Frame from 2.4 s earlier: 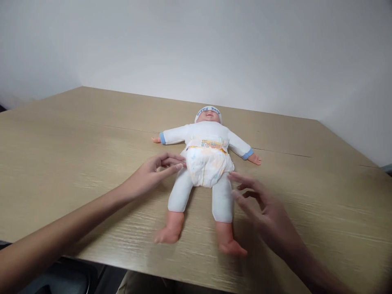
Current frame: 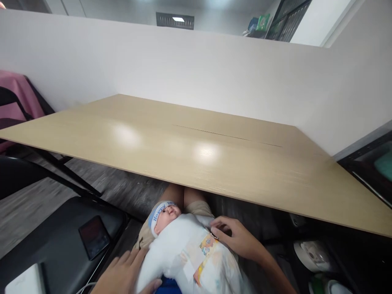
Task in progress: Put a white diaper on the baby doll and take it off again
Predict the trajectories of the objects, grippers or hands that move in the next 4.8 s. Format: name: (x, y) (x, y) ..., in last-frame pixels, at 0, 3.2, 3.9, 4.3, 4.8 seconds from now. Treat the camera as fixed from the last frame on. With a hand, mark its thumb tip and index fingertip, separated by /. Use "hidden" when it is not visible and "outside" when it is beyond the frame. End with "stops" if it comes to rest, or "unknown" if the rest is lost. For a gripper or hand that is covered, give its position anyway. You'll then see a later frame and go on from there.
baby doll in white outfit: (196, 257) (190, 256) (189, 253) (189, 256) (188, 257)
white diaper: (211, 268) hidden hidden (198, 199) (198, 199)
left hand: (156, 278)/(154, 256) outside/(232, 271) outside/(232, 273) outside/(234, 276) outside/(230, 286)

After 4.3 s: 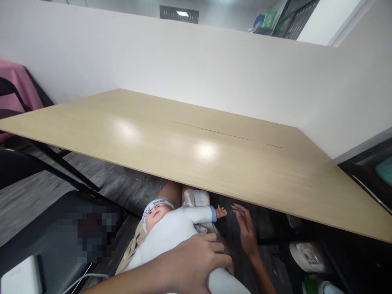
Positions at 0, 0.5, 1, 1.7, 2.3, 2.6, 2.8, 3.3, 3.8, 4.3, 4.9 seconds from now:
baby doll in white outfit: (186, 253) (184, 256) (184, 274) (208, 262) (204, 186) (205, 173) (207, 154) (211, 132) (210, 126) stops
left hand: outside/(229, 275) outside/(225, 286) (138, 277)/(137, 255) (155, 220)/(158, 194) (170, 169)/(173, 161) (177, 155)/(175, 150) (186, 140)/(181, 138) (193, 124)/(187, 121) (189, 122)/(185, 117) (181, 125)/(178, 118) (188, 207)/(185, 213)
right hand: (237, 208)/(232, 205) (194, 220)/(192, 214) (192, 221)/(189, 215) (234, 200)/(230, 188) (242, 186)/(242, 176) (238, 172)/(237, 168) (233, 153)/(234, 154) (229, 132)/(232, 133) (230, 130)/(233, 127) (230, 137)/(238, 128) (220, 215)/(216, 215)

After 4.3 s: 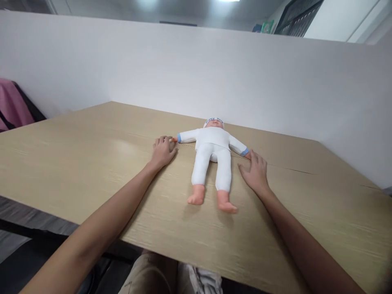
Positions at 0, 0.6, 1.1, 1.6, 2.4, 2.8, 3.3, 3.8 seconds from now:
white diaper: (203, 282) (203, 282) outside hidden outside outside outside (197, 283)
left hand: (176, 147)/(173, 138) outside outside unknown
right hand: (239, 162)/(249, 149) outside outside unknown

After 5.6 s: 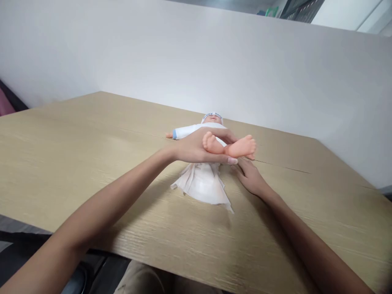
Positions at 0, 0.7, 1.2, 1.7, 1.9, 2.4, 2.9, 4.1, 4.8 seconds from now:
baby doll in white outfit: (211, 139) (211, 146) (213, 153) stops
white diaper: hidden (205, 181) (205, 181) (204, 176) (206, 170) (212, 147) (212, 164) (213, 173) (210, 172)
left hand: (236, 165)/(241, 151) (183, 187)/(193, 177) (173, 181)/(188, 183) (185, 185)/(190, 178) (191, 164)/(190, 165) (207, 126)/(203, 130) (204, 141)/(199, 147) (234, 172)/(230, 155) (231, 168)/(231, 148)

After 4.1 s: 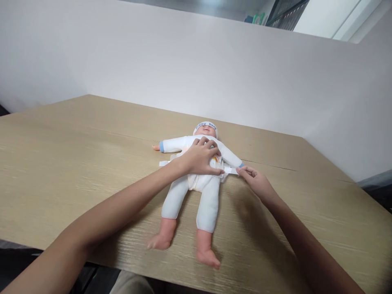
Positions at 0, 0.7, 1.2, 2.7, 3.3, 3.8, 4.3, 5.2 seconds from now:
left hand: (223, 173)/(219, 156) (219, 169)/(220, 149) (171, 157)/(172, 156) (191, 146)/(186, 148) (186, 206)/(183, 206) (194, 184)/(187, 186) (192, 182)/(186, 183) (193, 181)/(191, 178)

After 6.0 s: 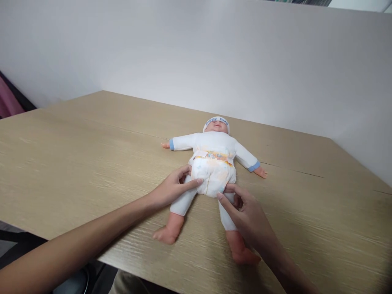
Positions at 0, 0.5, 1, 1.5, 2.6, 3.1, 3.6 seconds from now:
baby doll in white outfit: (213, 157) (213, 157) (213, 157) (213, 157) (241, 230) hidden outside
white diaper: (212, 175) (213, 175) (214, 175) (212, 174) (261, 255) hidden outside
left hand: (203, 179)/(202, 175) (201, 176)/(200, 174) (201, 177)/(201, 175) (200, 174)/(198, 176) (186, 205)/(176, 191) unknown
right hand: (219, 192)/(220, 191) (222, 188)/(222, 190) (219, 189)/(224, 199) (221, 190)/(223, 189) (250, 184)/(238, 167) outside outside

